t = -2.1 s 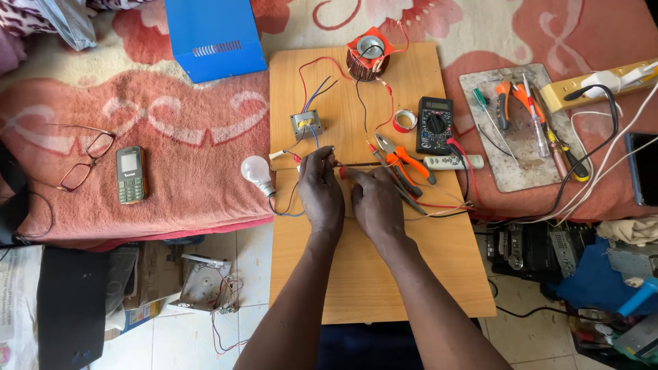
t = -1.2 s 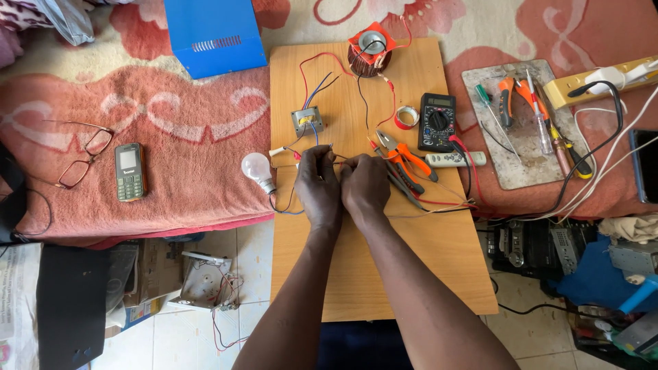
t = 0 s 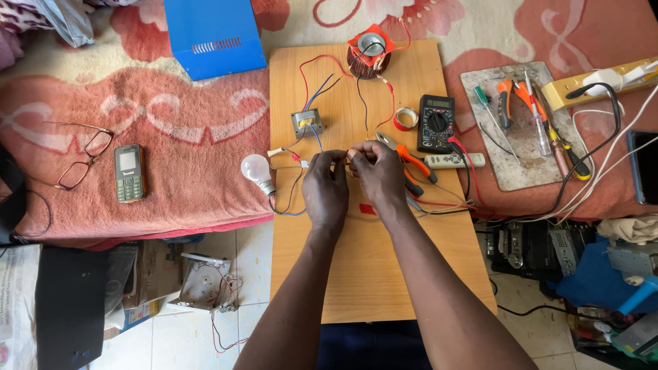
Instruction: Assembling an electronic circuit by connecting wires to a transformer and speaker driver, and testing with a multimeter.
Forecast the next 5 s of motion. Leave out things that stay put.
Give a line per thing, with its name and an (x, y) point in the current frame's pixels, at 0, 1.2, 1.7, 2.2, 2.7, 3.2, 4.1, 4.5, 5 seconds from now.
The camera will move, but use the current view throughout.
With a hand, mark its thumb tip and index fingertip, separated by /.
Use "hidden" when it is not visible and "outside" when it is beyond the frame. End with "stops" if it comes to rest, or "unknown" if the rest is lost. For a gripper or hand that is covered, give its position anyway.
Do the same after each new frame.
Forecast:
thin light brown wire: (360, 218) (359, 215) (359, 214) (355, 213) (416, 222) (419, 227) (421, 227) (378, 226) (393, 225)
right hand: (350, 150)/(351, 149) (348, 160)/(351, 153) (346, 159)/(351, 155) (356, 154)/(355, 146) (364, 166)/(364, 157) (366, 173)/(363, 166) (367, 175)/(362, 169) (374, 156)/(374, 151) (420, 140)/(449, 121)

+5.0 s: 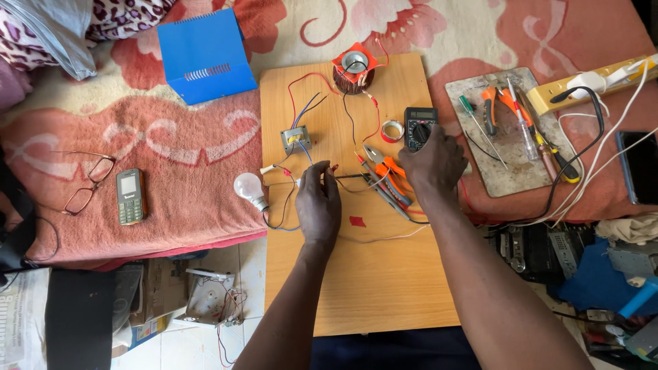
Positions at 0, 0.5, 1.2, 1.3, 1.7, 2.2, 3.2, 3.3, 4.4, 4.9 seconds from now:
black digital multimeter: (419, 132) (353, 141) (345, 161) (345, 163) (341, 158) (340, 154) (328, 154) (329, 154) (336, 158) (340, 164)
red and black multimeter test leads: (389, 193) (389, 193) (389, 193) (389, 193) (389, 193) (389, 193) (411, 213) (409, 211) (474, 170) (424, 169)
thin light brown wire: (364, 242) (352, 255) stops
right hand: (406, 151)/(433, 131) (345, 174)/(367, 139) (354, 166)/(344, 161) (353, 158)/(350, 164) (344, 160)/(357, 156) (342, 158)/(354, 164) (361, 159)/(353, 176) (360, 168)/(345, 183) (502, 128)/(516, 138) (386, 161)/(382, 154)

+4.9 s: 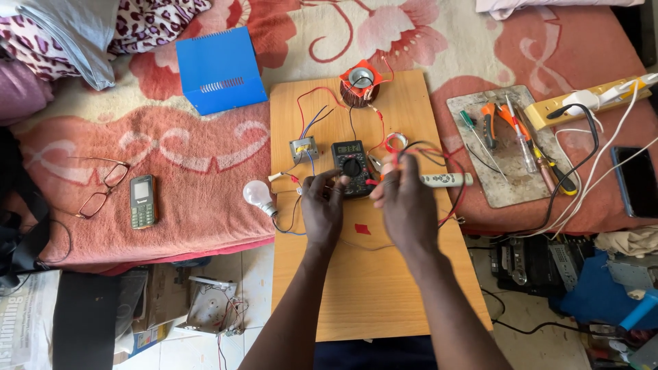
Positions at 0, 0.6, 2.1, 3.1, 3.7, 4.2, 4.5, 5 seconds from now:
black digital multimeter: (351, 169) (343, 168) (337, 161) (337, 161) (339, 163) (341, 162) (342, 160) (347, 156)
red and black multimeter test leads: (432, 170) (414, 188) (401, 196) (403, 191) (431, 160) (381, 198) (380, 198) (391, 197)
left hand: (346, 177)/(336, 173) (341, 180)/(347, 189) (299, 175)/(327, 176) (353, 200)/(353, 186) (356, 193)/(356, 183) (350, 188)/(348, 182) (351, 191)/(350, 183) (354, 194)/(353, 172)
right hand: (393, 168)/(389, 162) (360, 197)/(363, 198) (343, 215)/(344, 209) (343, 152)/(328, 159) (461, 115)/(459, 109) (378, 209)/(384, 191) (381, 207)/(392, 197) (396, 208)/(410, 209)

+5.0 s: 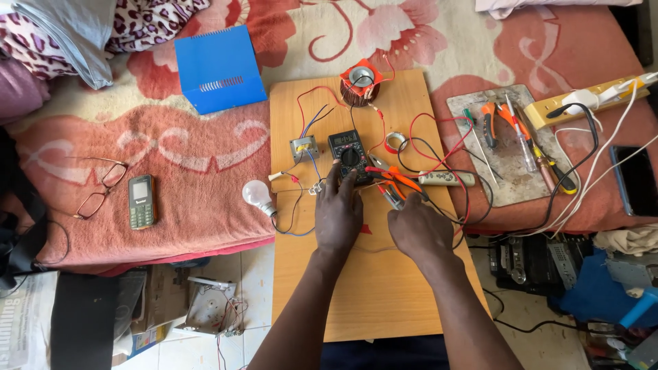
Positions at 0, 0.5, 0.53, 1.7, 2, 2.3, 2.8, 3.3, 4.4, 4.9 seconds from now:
black digital multimeter: (349, 156) (363, 143) (364, 143) (383, 146) stops
red and black multimeter test leads: (393, 197) (389, 204) (386, 204) (362, 201) (362, 202) (361, 202) (362, 202) (362, 202) (366, 199) (360, 198)
left hand: (354, 195)/(353, 172) (359, 180)/(362, 157) (357, 180)/(362, 156) (313, 142)/(305, 133) (314, 137)/(308, 137) (305, 122)/(300, 127) (297, 124)/(289, 125) (304, 128)/(302, 119) (298, 118)/(294, 124) (297, 119)/(291, 124)
right hand: (397, 208)/(411, 209) (389, 212)/(393, 211) (389, 211)/(391, 211) (366, 204)/(366, 205) (365, 205)/(366, 205) (366, 205)/(366, 205) (366, 205)/(366, 205) (366, 206)/(366, 205) (370, 204)/(374, 182) (370, 206)/(373, 204)

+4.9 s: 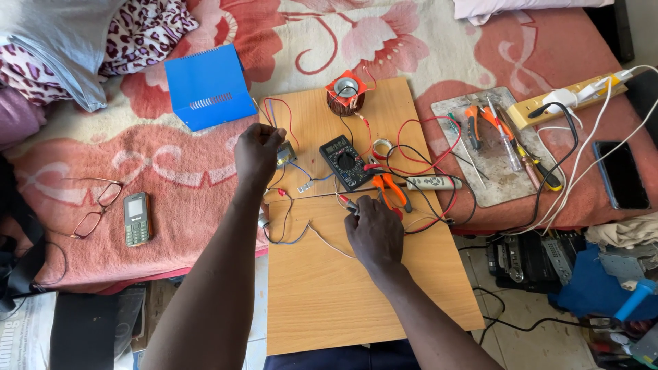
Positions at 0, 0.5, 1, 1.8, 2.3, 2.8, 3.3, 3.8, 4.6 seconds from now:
left hand: (284, 131)/(279, 136) (312, 143)/(309, 143) (299, 126)/(283, 127) (280, 124)/(277, 124) (275, 112)/(271, 115) (257, 147)/(251, 155) (272, 200)/(278, 193) (277, 192)/(276, 192) (271, 195)/(268, 194)

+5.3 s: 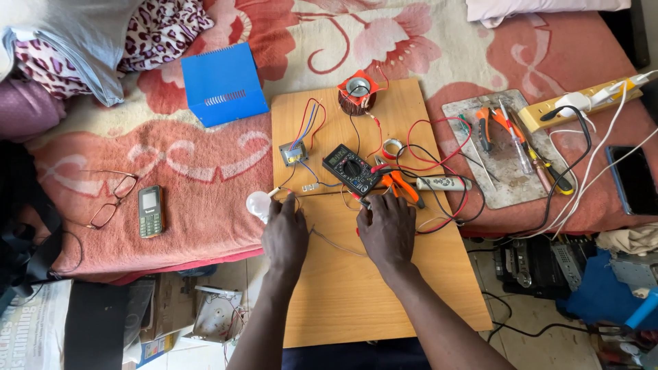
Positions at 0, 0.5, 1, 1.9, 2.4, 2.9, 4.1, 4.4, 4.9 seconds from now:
red and black multimeter test leads: (364, 202) (364, 202) (368, 205) (367, 205) (372, 204) (387, 213) stops
thin light brown wire: (340, 248) (340, 248) (340, 248) (345, 240) (344, 227) (340, 224) (341, 221) (339, 224) (342, 236)
left hand: (300, 211)/(293, 196) (307, 210)/(294, 195) (296, 219)/(301, 211) (316, 222)/(315, 219) (323, 204)/(319, 207) (323, 200)/(320, 201) (333, 210)/(329, 214) (334, 224)/(327, 231) (336, 230)/(332, 225)
right hand: (365, 207)/(369, 201) (365, 207)/(368, 200) (373, 213)/(372, 202) (366, 218)/(370, 216) (368, 227)/(370, 228) (363, 226)/(365, 227) (357, 240)/(356, 236) (356, 241)/(356, 238) (346, 246)/(349, 242)

